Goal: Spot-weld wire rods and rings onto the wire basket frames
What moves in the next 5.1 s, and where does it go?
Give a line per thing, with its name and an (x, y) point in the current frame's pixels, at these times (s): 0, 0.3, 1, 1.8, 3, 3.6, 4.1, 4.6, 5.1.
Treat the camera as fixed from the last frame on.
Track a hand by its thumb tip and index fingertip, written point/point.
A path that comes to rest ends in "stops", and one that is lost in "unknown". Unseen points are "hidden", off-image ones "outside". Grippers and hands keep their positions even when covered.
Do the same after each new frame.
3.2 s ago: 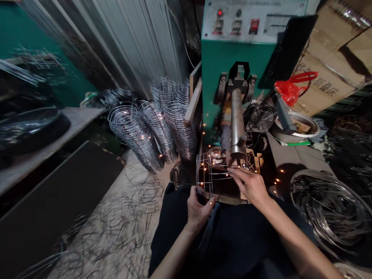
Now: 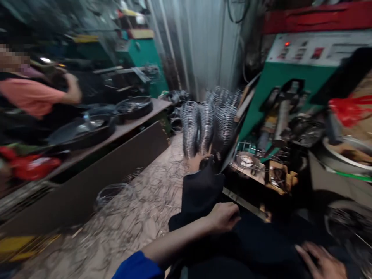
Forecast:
wire basket frame: (251, 159) (251, 159) (251, 159) (259, 171) (271, 182) (255, 178) (264, 176) (259, 174) (263, 168)
left hand: (238, 221)/(237, 218) (235, 208)/(234, 208) (246, 181)/(231, 163) (243, 184)/(236, 176) (256, 209)/(255, 198) (245, 195)/(233, 190) (251, 194)/(240, 188) (249, 186)/(241, 181) (249, 185)/(241, 179)

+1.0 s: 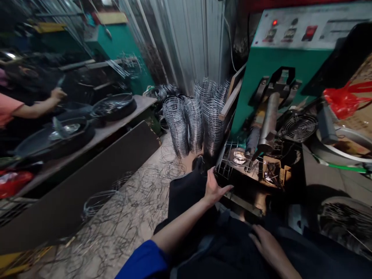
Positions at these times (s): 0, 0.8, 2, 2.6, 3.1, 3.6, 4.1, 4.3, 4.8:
wire basket frame: (239, 163) (245, 176) (257, 189) (242, 185) (250, 183) (244, 181) (249, 175) (247, 173) (245, 165)
left hand: (232, 186)/(216, 167) (229, 190)/(222, 181) (241, 220)/(241, 207) (231, 202)/(219, 197) (237, 202)/(225, 196) (235, 194)/(226, 188) (234, 192)/(226, 185) (235, 191)/(227, 184) (235, 185)/(226, 181)
right hand: (251, 235)/(248, 230) (252, 229)/(248, 221) (247, 214)/(236, 214) outside outside outside (271, 186)/(263, 181) (262, 183)/(254, 177) (259, 177)/(252, 170)

